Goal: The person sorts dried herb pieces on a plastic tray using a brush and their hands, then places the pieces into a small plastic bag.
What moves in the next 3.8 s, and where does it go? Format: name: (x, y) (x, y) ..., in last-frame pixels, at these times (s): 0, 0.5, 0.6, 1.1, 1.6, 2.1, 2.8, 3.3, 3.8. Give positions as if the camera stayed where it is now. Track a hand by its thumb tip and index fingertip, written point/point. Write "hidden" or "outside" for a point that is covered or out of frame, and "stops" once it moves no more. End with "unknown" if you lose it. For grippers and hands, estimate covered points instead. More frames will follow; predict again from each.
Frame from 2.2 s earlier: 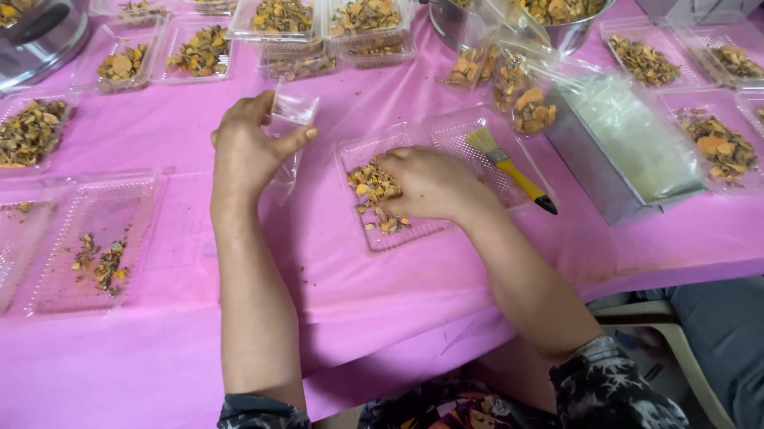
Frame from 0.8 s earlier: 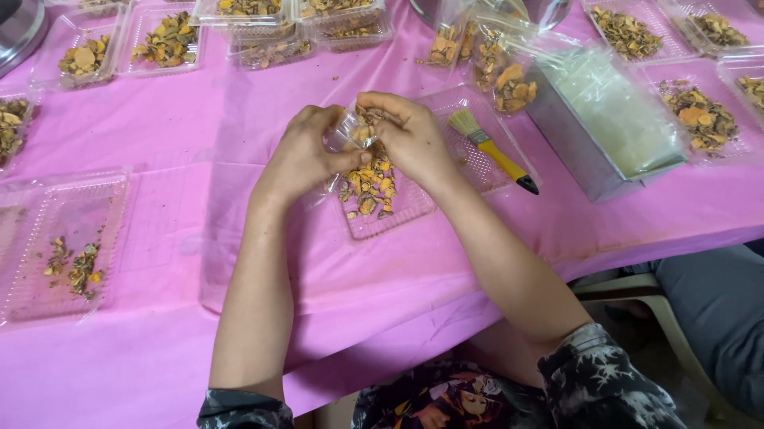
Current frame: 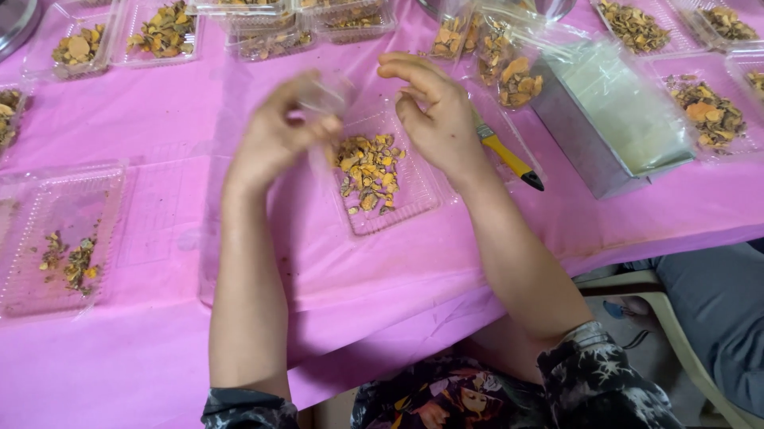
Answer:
small clear plastic bag: (320, 117) (294, 112) (306, 117) (339, 138) (344, 134) (354, 133) (307, 105) (335, 93) (352, 110)
dried orange herb pieces: (366, 170) (351, 165) (351, 164) (362, 134) (358, 128) (361, 137) (372, 175) stops
left hand: (342, 123)/(322, 73) (320, 131)/(269, 67) (326, 149)/(282, 77) (351, 178)/(322, 116) (353, 170)/(326, 113) (373, 170)/(354, 107) (300, 117)/(302, 108) (372, 123)/(307, 42) (385, 122)/(337, 63)
right hand: (405, 100)/(377, 70) (364, 169)/(335, 150) (366, 164)/(340, 154) (367, 135)/(352, 114) (380, 140)/(355, 106) (369, 127)/(364, 109) (384, 93)/(376, 76) (335, 99)/(363, 106) (344, 139)/(365, 147)

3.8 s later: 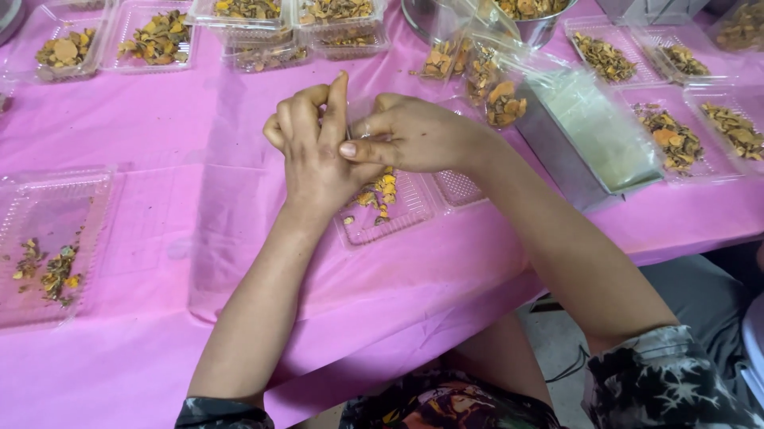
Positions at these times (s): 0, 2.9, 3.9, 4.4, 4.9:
small clear plastic bag: (353, 125) (383, 108) (270, 114) (293, 132) (324, 166)
dried orange herb pieces: (377, 193) (377, 193) (377, 193) (348, 184) (365, 163)
left hand: (384, 138)/(342, 81) (270, 90)/(256, 53) (289, 101)/(262, 71) (319, 158)/(281, 106) (338, 202)/(323, 142)
right hand: (346, 153)/(363, 161) (407, 69)/(453, 106) (382, 197)/(355, 155) (372, 195)/(343, 188) (372, 161)/(354, 153)

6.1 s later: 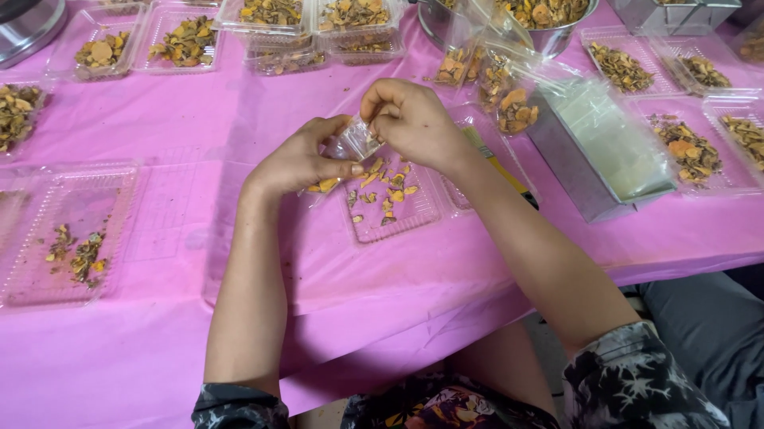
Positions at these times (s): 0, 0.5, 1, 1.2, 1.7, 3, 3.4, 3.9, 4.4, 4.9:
small clear plastic bag: (347, 149) (341, 141) (333, 137) (316, 128) (297, 109) (327, 150) stops
dried orange herb pieces: (372, 133) (377, 185) (377, 185) (377, 185) (377, 185) (377, 185) (364, 192) (361, 185) (371, 181) (359, 180)
left hand: (361, 173)/(348, 121) (353, 163)/(359, 113) (349, 153)/(349, 103) (319, 128)/(328, 101) (306, 108)/(303, 80) (345, 124)/(347, 137) (340, 126)/(341, 143) (339, 127)/(341, 143) (345, 126)/(348, 141) (341, 123)/(341, 141)
right hand: (383, 125)/(362, 119) (389, 87)/(372, 83) (391, 110)/(358, 96) (395, 104)/(370, 79) (420, 187)/(378, 173) (408, 197)/(404, 196) (367, 223)/(348, 191) (370, 192)/(370, 189) (384, 206)/(371, 166) (349, 218)/(332, 156)

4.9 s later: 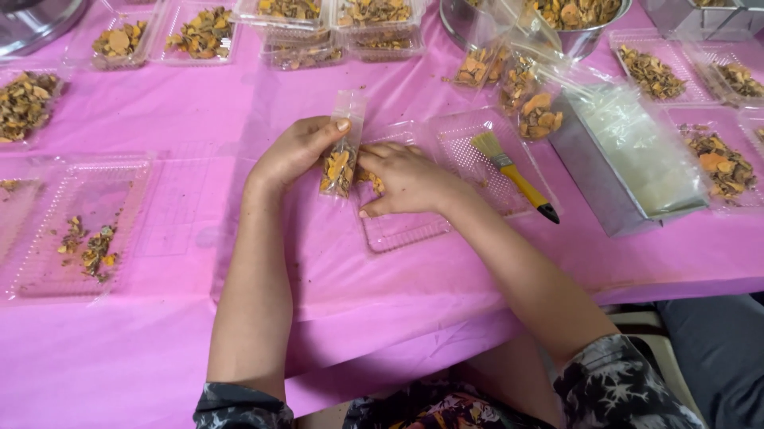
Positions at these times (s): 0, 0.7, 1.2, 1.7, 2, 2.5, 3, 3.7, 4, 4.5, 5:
small clear plastic bag: (341, 147) (337, 149) (335, 144) (334, 146) (334, 143) (336, 124) (360, 153) (380, 160) (383, 150) (372, 136) (302, 117)
dried orange herb pieces: (372, 180) (376, 188) (389, 176) (377, 190) (382, 189) (374, 176) (392, 144) (409, 140) (413, 136) (395, 187) (395, 187)
left hand: (358, 122)/(356, 139) (353, 115)/(347, 145) (356, 114)/(353, 143) (349, 116)/(347, 144) (346, 114)/(344, 143) (353, 159)/(318, 92) (370, 192)/(356, 128) (390, 198)/(375, 136) (392, 190)/(372, 127) (388, 160)/(368, 91) (305, 103)/(310, 100)
right hand: (361, 219)/(346, 154) (373, 173)/(367, 174) (398, 147)/(391, 151) (376, 204)/(370, 182) (380, 206)/(365, 175) (387, 185)/(363, 182) (393, 157)/(379, 133) (412, 151)/(405, 121) (423, 142)/(406, 119) (413, 93)/(373, 64) (413, 190)/(386, 151)

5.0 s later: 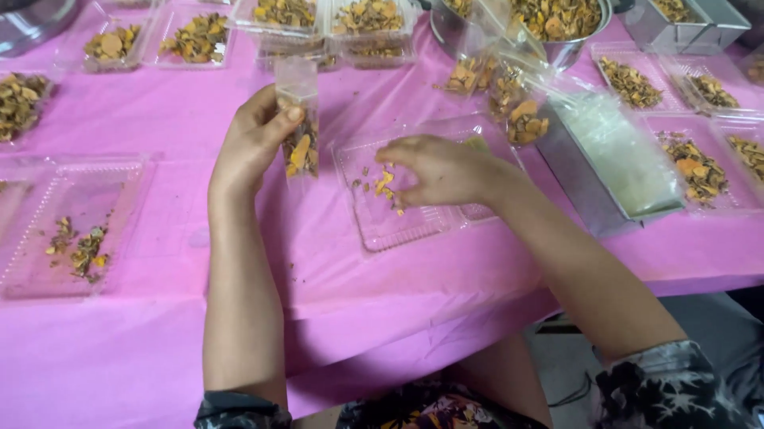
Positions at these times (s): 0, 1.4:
small clear plastic bag: (298, 122) (329, 156)
left hand: (301, 108)/(306, 105) (338, 143)/(340, 141)
right hand: (407, 194)/(380, 155) (401, 194)/(375, 180)

